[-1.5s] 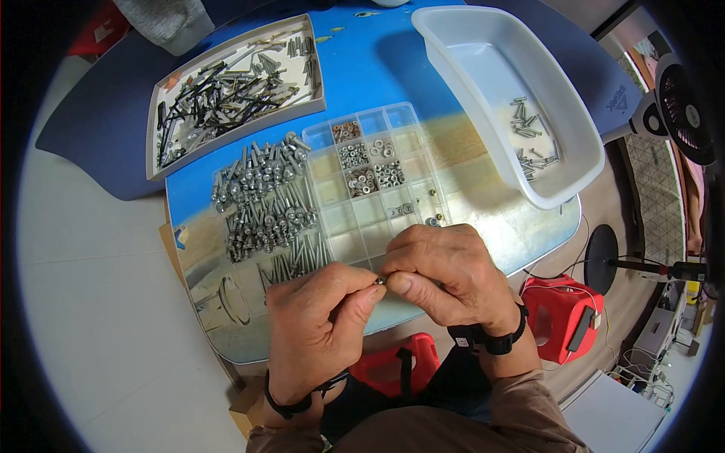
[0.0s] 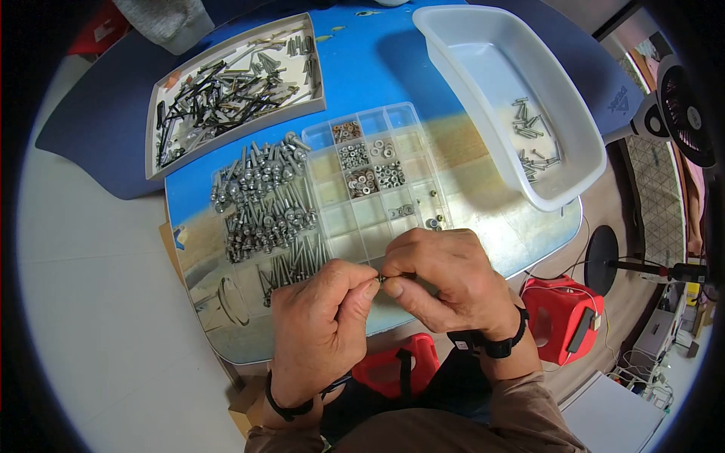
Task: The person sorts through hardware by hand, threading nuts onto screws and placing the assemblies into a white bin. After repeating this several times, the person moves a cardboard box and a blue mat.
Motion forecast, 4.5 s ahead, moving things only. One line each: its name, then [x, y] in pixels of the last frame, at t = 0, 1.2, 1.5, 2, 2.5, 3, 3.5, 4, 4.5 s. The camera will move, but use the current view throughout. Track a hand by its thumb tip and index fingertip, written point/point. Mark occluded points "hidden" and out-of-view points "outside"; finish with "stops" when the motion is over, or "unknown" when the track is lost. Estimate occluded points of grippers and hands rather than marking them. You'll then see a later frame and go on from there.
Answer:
silver screw with nut: [382, 277] [329, 259] [224, 225] [253, 229] hidden hidden hidden hidden hidden
left hand: [374, 283]/[369, 280] [317, 266]/[314, 268] [221, 234]/[221, 240] [250, 232]/[246, 246] [247, 233]/[243, 243] [254, 233]/[249, 242] [233, 241]/[232, 249] [382, 246]/[367, 261] [416, 200]/[401, 217]
right hand: [394, 285]/[393, 273] [396, 275]/[400, 256] [396, 278]/[398, 265] [407, 277]/[409, 267] [409, 285]/[408, 275] [409, 285]/[409, 275] [409, 278]/[406, 269] [560, 182]/[559, 174] [550, 158]/[550, 160]

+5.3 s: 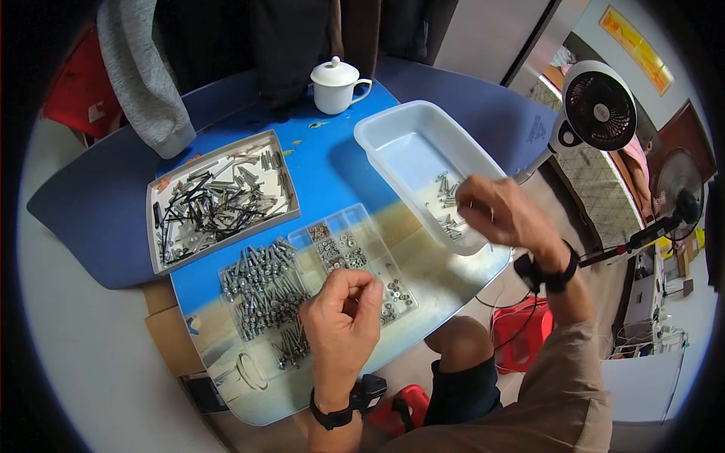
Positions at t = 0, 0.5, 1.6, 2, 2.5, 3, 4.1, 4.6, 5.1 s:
silver screw: hidden [378, 327] [282, 313] [293, 311] [289, 313] [302, 304] [377, 282] [382, 281] [391, 289]
left hand: [374, 281]/[367, 285] [375, 332]/[371, 326] [274, 322]/[276, 316] [279, 318]/[285, 314] [276, 320]/[282, 315] [292, 313]/[297, 316] [370, 293]/[370, 302] [376, 292]/[374, 299] [382, 294]/[377, 307]
right hand: [466, 216]/[462, 207] [395, 332]/[390, 324] [357, 273]/[349, 262] [348, 281]/[343, 266] [349, 278]/[341, 270] [347, 269]/[345, 262] [383, 266]/[380, 264] [388, 276]/[388, 269] [388, 295]/[379, 284]

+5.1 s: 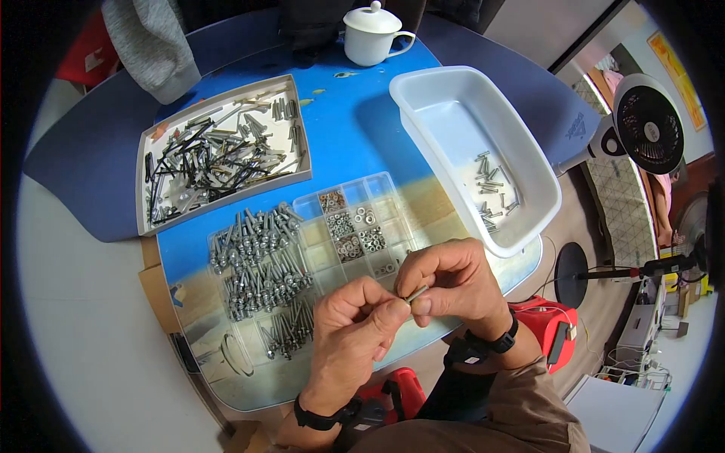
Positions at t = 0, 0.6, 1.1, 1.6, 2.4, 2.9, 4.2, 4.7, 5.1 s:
silver screw: [416, 294] [427, 318] [372, 304] [337, 303] [330, 301] [353, 299] [461, 312] [438, 336] [432, 337]
left hand: [404, 300]/[395, 313] [419, 321]/[417, 325] [355, 313]/[364, 314] [318, 310]/[326, 313] [310, 308]/[321, 307] [337, 309]/[342, 309] [448, 316]/[445, 319] [427, 343]/[422, 343] [418, 350]/[405, 348]
right hand: [412, 302]/[402, 284] [423, 331]/[412, 316] [406, 276]/[395, 249] [388, 264]/[375, 239] [384, 258]/[383, 245] [396, 250]/[394, 244] [459, 316]/[469, 303] [437, 337]/[453, 322] [427, 339]/[435, 329]

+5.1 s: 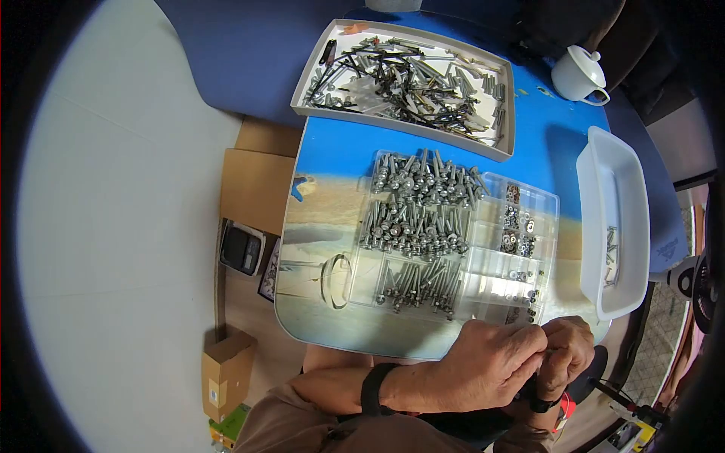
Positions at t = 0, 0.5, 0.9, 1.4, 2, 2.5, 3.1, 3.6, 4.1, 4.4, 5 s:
silver screw: [551, 352] [547, 350] [543, 348] [544, 354] [541, 353] [542, 346] stops
right hand: [556, 351]/[545, 348] [538, 358]/[532, 346] [544, 353]/[547, 341] [554, 362]/[541, 349] [542, 356]/[543, 344] [542, 350]/[541, 340] [537, 353]/[536, 340] [531, 362]/[533, 339] stops

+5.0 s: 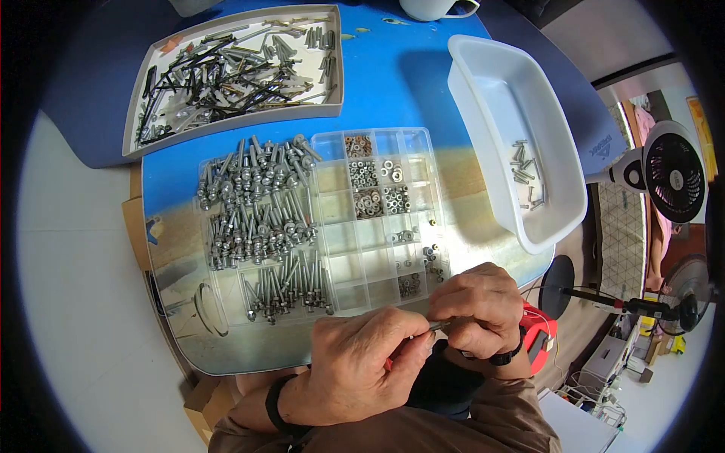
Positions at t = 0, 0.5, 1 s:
left hand: [429, 337]/[420, 333] [427, 332]/[425, 323] [272, 282]/[261, 266]
right hand: [437, 344]/[438, 315] [438, 336]/[437, 314] [440, 322]/[439, 309]

